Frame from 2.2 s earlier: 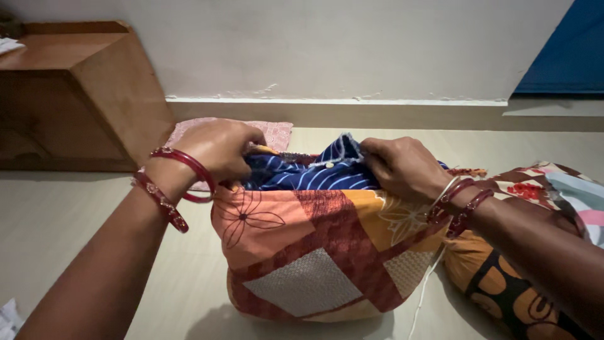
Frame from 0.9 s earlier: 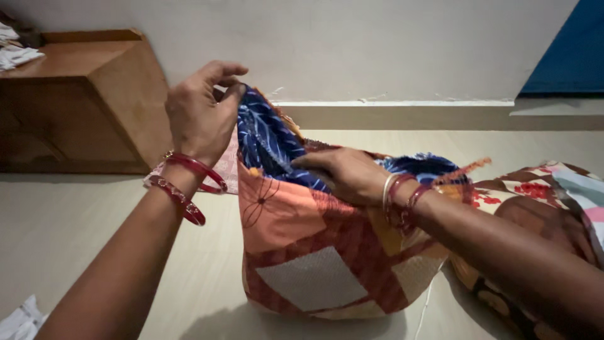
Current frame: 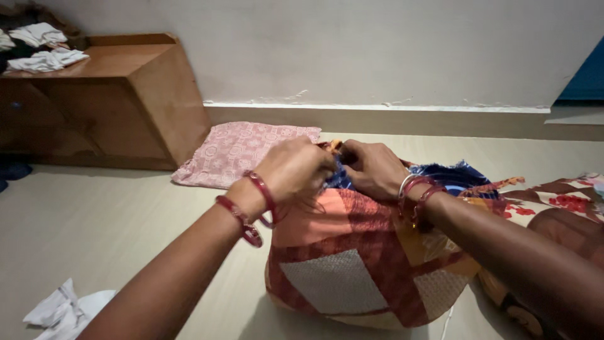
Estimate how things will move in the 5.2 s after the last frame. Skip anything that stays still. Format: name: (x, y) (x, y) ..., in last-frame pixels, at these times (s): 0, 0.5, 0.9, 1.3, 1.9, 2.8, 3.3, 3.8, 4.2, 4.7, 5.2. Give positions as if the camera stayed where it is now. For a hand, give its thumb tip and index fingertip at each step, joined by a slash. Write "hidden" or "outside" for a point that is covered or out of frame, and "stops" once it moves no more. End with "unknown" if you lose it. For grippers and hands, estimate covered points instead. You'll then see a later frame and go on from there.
orange and maroon patchwork pillow cover: (363, 247) (360, 249) (361, 251) (362, 247) (364, 251) (352, 259) (342, 257) (336, 250) (347, 269) (371, 284) (375, 300)
blue striped stuffed cloth: (338, 177) (342, 188) (341, 183) (376, 180) (405, 185) (407, 180) (393, 186) (339, 166) (337, 230) (332, 254) (326, 278)
left hand: (323, 173)/(328, 174) (330, 178)/(328, 181) (350, 201)/(338, 172) (346, 203)/(342, 191) (366, 199)/(367, 184) (396, 165)/(385, 167) (389, 161)/(375, 168) (375, 126)/(358, 128) (388, 167)/(336, 123) (406, 184)/(398, 138) (371, 211)/(384, 202)
right hand: (344, 166)/(341, 154) (333, 165)/(335, 133) (341, 162)/(343, 157) (373, 138)/(370, 135) (437, 226)/(426, 190) (443, 178)/(454, 170) (433, 177)/(436, 185) (464, 17)/(467, 45) (436, 9)/(436, 43) outside/(364, 25) (399, 94)/(403, 116)

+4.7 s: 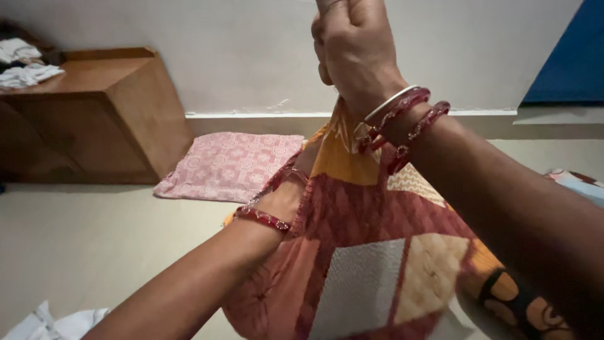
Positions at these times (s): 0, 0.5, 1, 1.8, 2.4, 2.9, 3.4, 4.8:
orange and maroon patchwork pillow cover: (344, 250) (351, 267) (361, 266) (382, 236) (372, 237) (375, 240) (378, 240) (351, 232)
blue striped stuffed cloth: (313, 233) (309, 255) (332, 234) (397, 221) (382, 222) (384, 223) (386, 222) (365, 189)
left hand: (377, 167)/(370, 130) (347, 193)/(362, 189) (328, 193)/(326, 208) (345, 132)/(350, 141) (357, 138)/(349, 126) (330, 139)/(327, 130) (338, 140)/(337, 122) (311, 98)/(320, 108)
right hand: outside/(323, 30) (361, 87)/(366, 106) (409, 73)/(413, 98) (371, 85)/(379, 100) (395, 75)/(399, 92) (402, 95)/(411, 116) (402, 98)/(410, 116) (403, 71)/(413, 90)

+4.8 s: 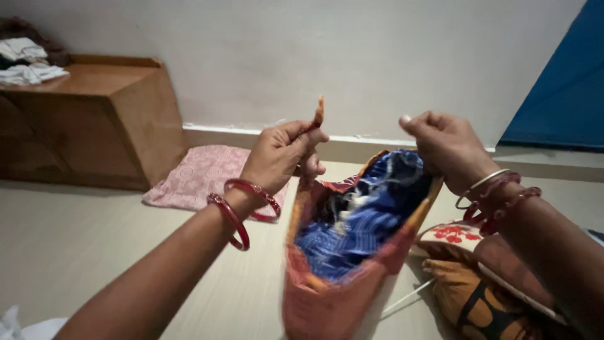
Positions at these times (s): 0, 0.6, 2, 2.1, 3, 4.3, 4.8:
orange and maroon patchwork pillow cover: (349, 260) (332, 261) (338, 263) (339, 262) (337, 259) (333, 250) (379, 264)
blue striped stuffed cloth: (363, 219) (350, 214) (409, 203) (409, 201) (401, 189) (327, 191) (396, 231)
left hand: (320, 133)/(327, 143) (306, 118)/(314, 127) (279, 112)/(287, 117) (277, 113)/(284, 119) (261, 114)/(270, 119) (264, 119)/(275, 126) (323, 145)/(337, 147)
right hand: (401, 117)/(408, 133) (373, 167)/(381, 171) (295, 230)/(305, 241) (301, 219)/(305, 228) (307, 224)/(302, 216) (353, 146)/(348, 163) (361, 115)/(347, 123)

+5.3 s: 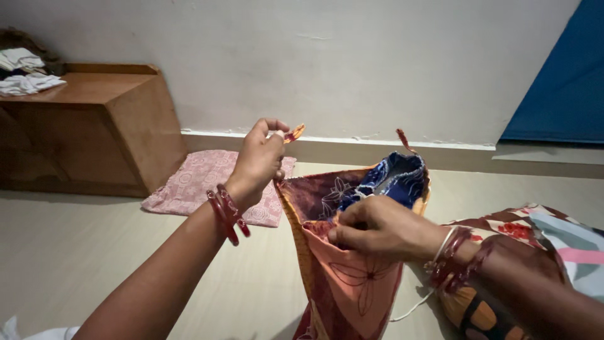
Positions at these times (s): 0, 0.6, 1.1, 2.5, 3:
orange and maroon patchwork pillow cover: (351, 257) (333, 244) (309, 257) (300, 288) (289, 279)
blue striped stuffed cloth: (387, 184) (334, 190) (302, 191) (283, 208) (267, 224)
left hand: (279, 138)/(286, 130) (284, 133)/(290, 120) (287, 127)/(293, 123) (293, 161)/(305, 161) (274, 177)/(278, 184)
right hand: (333, 234)/(362, 246) (356, 152)/(349, 167) (320, 146)/(311, 161) (305, 175)/(301, 191) (283, 192)/(279, 190)

